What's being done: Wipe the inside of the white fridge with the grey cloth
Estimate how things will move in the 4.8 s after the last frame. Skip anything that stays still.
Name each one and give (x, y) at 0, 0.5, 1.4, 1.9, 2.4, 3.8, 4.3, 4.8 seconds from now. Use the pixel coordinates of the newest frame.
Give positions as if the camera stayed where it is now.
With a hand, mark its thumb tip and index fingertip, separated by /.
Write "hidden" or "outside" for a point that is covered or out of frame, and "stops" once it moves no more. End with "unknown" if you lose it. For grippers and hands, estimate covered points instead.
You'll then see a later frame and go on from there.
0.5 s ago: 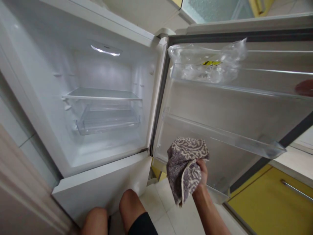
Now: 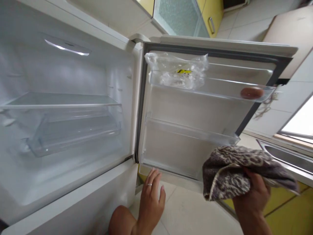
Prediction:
grey patterned cloth: hidden (213, 139) (136, 123) (152, 136) (189, 143) (189, 147) (159, 140) (153, 153)
left hand: (158, 185)/(161, 173) (163, 184)/(168, 168) (166, 184)/(169, 167) (163, 186)/(168, 169) (162, 183)/(168, 168) (165, 180)/(169, 167) (164, 182)/(169, 167) (163, 183)/(168, 169)

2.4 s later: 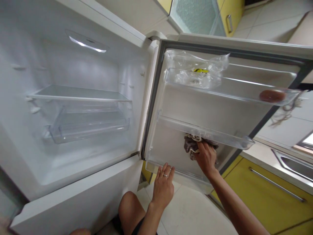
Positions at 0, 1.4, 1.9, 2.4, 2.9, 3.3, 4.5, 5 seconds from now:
grey patterned cloth: (198, 145) (197, 149) (167, 139) (160, 151) (188, 166) (176, 167) (216, 170) (229, 169)
left hand: (168, 181)/(174, 167) (170, 179)/(176, 167) (170, 181)/(175, 167) (169, 181)/(174, 168) (168, 182)/(175, 168) (168, 187)/(175, 168) stops
right hand: (200, 149)/(196, 143) (196, 155)/(194, 145) (166, 144)/(159, 137) (162, 159)/(155, 152) (193, 173)/(184, 169) (179, 172)/(176, 173) (214, 172)/(221, 169) unknown

